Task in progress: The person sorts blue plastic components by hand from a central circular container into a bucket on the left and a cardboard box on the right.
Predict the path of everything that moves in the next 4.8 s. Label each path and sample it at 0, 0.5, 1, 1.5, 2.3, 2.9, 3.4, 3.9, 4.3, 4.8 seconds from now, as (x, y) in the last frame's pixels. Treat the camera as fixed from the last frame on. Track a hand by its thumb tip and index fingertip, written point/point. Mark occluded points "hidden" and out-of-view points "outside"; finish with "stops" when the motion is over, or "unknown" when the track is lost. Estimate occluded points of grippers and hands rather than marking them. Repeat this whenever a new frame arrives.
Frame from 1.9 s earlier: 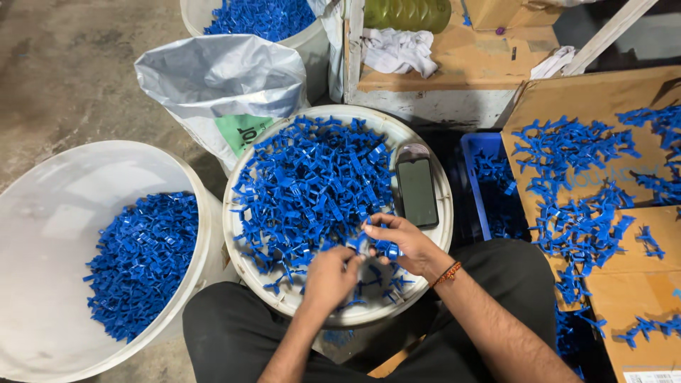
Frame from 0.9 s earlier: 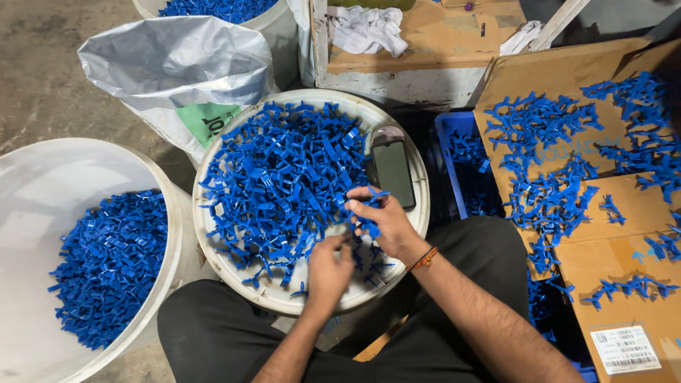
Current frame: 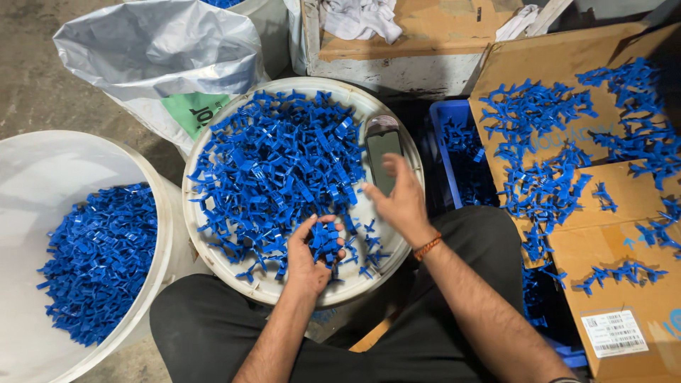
black smartphone: (385, 157) (382, 158) (382, 138) (379, 142) (384, 147) stops
left hand: (312, 217)/(330, 219) (309, 217)/(329, 219) (313, 216)/(331, 219) (310, 214)/(329, 218) (310, 222)/(324, 219) (324, 226)/(325, 221) (318, 221)/(323, 224) (317, 222)/(320, 227) (344, 239)/(340, 235) (329, 228)/(329, 229)
right hand: (362, 188)/(385, 155) (367, 182)/(408, 140) (365, 158)/(406, 116) (363, 165)/(406, 121) (352, 226)/(364, 222) (351, 220)/(355, 216) (336, 233)/(341, 218) (349, 244)/(337, 240) (332, 226)/(335, 229) (362, 181)/(363, 195)

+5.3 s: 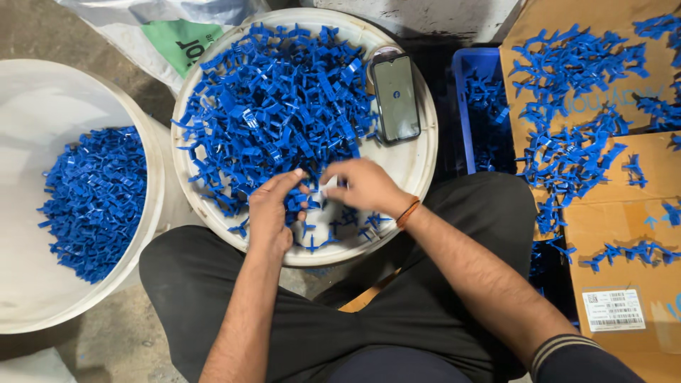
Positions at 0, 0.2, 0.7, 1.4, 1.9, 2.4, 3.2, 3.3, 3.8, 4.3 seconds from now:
handful of blue plastic pieces: (295, 202) (292, 200) (322, 207) (177, 208) hidden hidden hidden hidden hidden hidden
handful of blue plastic pieces: hidden hidden hidden hidden hidden (325, 186) (358, 158) (360, 165) (347, 162) (326, 209)
left hand: (299, 173)/(302, 175) (287, 170)/(300, 173) (306, 178)/(324, 181) (143, 195)/(169, 183) (177, 195)/(174, 184) (300, 179)/(312, 175) (334, 203)/(328, 201) (347, 215)/(338, 202) (341, 209)/(340, 196) (301, 178)/(322, 178)
right hand: (327, 194)/(324, 184) (337, 206)/(324, 199) (317, 176)/(315, 175) (350, 138)/(360, 126) (354, 162)/(351, 160) (328, 179)/(324, 172) (355, 134)/(355, 150) (352, 137)/(352, 152) (327, 164)/(338, 164) (313, 188)/(324, 213)

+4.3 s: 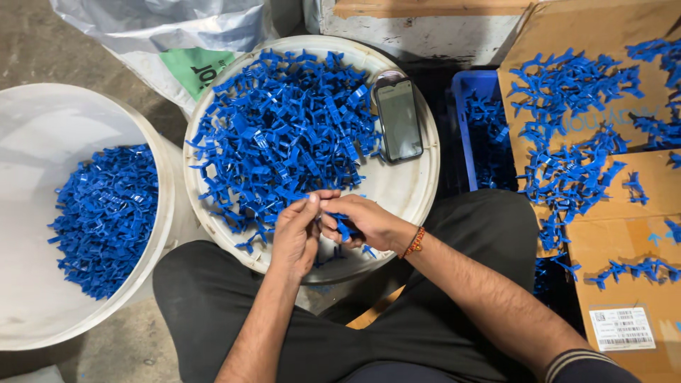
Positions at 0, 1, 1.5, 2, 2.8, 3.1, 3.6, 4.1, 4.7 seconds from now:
handful of blue plastic pieces: (339, 224) (356, 209) (373, 177) (371, 184) (333, 212) (341, 221) (354, 198) (349, 196) (346, 194)
left hand: (316, 195)/(335, 195) (339, 214)/(338, 215) (340, 229)/(342, 214) (344, 240)/(340, 233) (295, 194)/(292, 197) (303, 193)/(311, 194) (330, 203)/(331, 200) (339, 216)/(341, 211) (329, 212)/(321, 215)
right hand: (327, 205)/(337, 229) (344, 199)/(337, 201) (374, 153)/(359, 162) (355, 171)/(356, 172) (329, 202)/(330, 222) (326, 196)/(328, 225) (340, 183)/(335, 195) (334, 197)/(342, 209) (334, 194)/(340, 208)

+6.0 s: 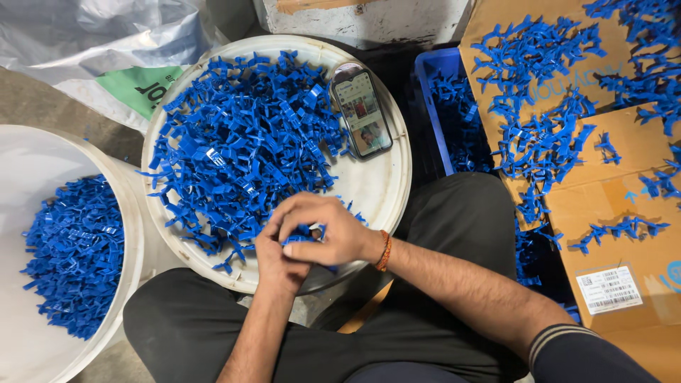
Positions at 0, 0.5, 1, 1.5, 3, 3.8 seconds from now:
left hand: (281, 212)/(294, 208) (311, 220)/(302, 225) (313, 248)/(308, 240) (319, 242)/(310, 238) (325, 228)/(327, 229) (296, 227)/(286, 234)
right hand: (292, 248)/(288, 241) (372, 124)/(375, 117) (378, 126)/(378, 106) (377, 104)/(370, 79) (369, 124)/(348, 94) (367, 118)/(354, 92)

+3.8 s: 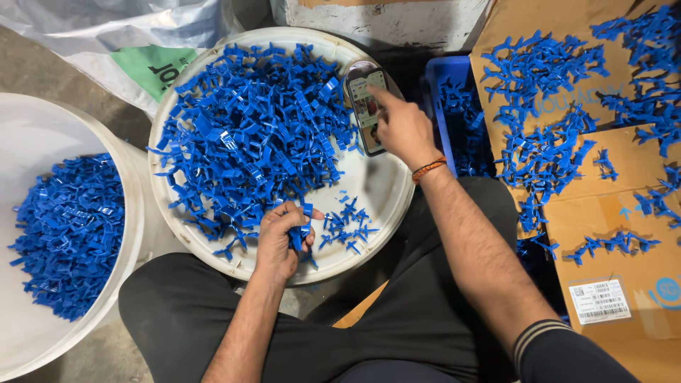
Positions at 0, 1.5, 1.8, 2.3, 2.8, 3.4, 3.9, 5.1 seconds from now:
handful of blue plastic pieces: (299, 232) (276, 220) (275, 223) (276, 225) (286, 224) (283, 223) (284, 224) (304, 228)
left hand: (305, 217)/(294, 223) (275, 197)/(274, 190) (274, 195)/(273, 196) (277, 196)/(275, 196) (288, 197)/(288, 199) (286, 198)/(284, 198) (288, 198)/(285, 201) (318, 218)/(316, 215)
right hand: (382, 115)/(370, 88) (325, 222)/(326, 213) (296, 266)/(310, 241) (323, 239)/(323, 238) (351, 180)/(353, 184) (304, 216)/(295, 210) (316, 194)/(312, 200) (327, 197)/(331, 192)

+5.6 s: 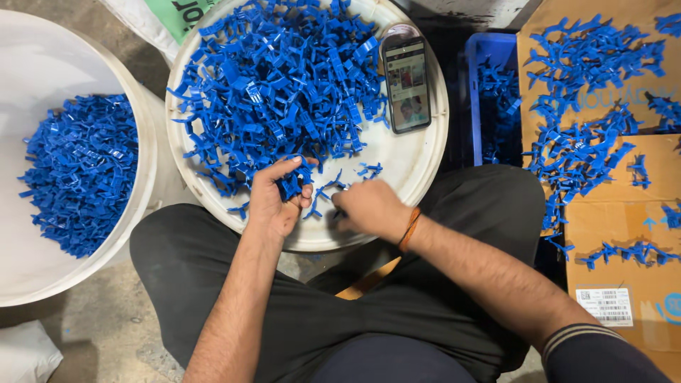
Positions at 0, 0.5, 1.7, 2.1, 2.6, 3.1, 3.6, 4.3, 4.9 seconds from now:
handful of blue plastic pieces: (294, 181) (293, 182) (303, 183) (310, 192) (299, 187) (324, 197) (322, 193) (304, 185) (301, 185)
left hand: (295, 159)/(307, 163) (293, 159)/(302, 160) (306, 154)/(306, 160) (319, 162)/(316, 177) (300, 153)/(302, 170) (336, 176)/(327, 184) (336, 177)/(326, 183) (305, 161)/(315, 156) (311, 160)/(313, 151)
right hand: (343, 227)/(348, 211) (339, 189)/(333, 194) (339, 180)/(343, 177) (335, 205)/(331, 187) (344, 188)/(343, 178) (339, 162)/(335, 164) (347, 144)/(347, 160) (351, 146)/(362, 145) (355, 134)/(359, 138)

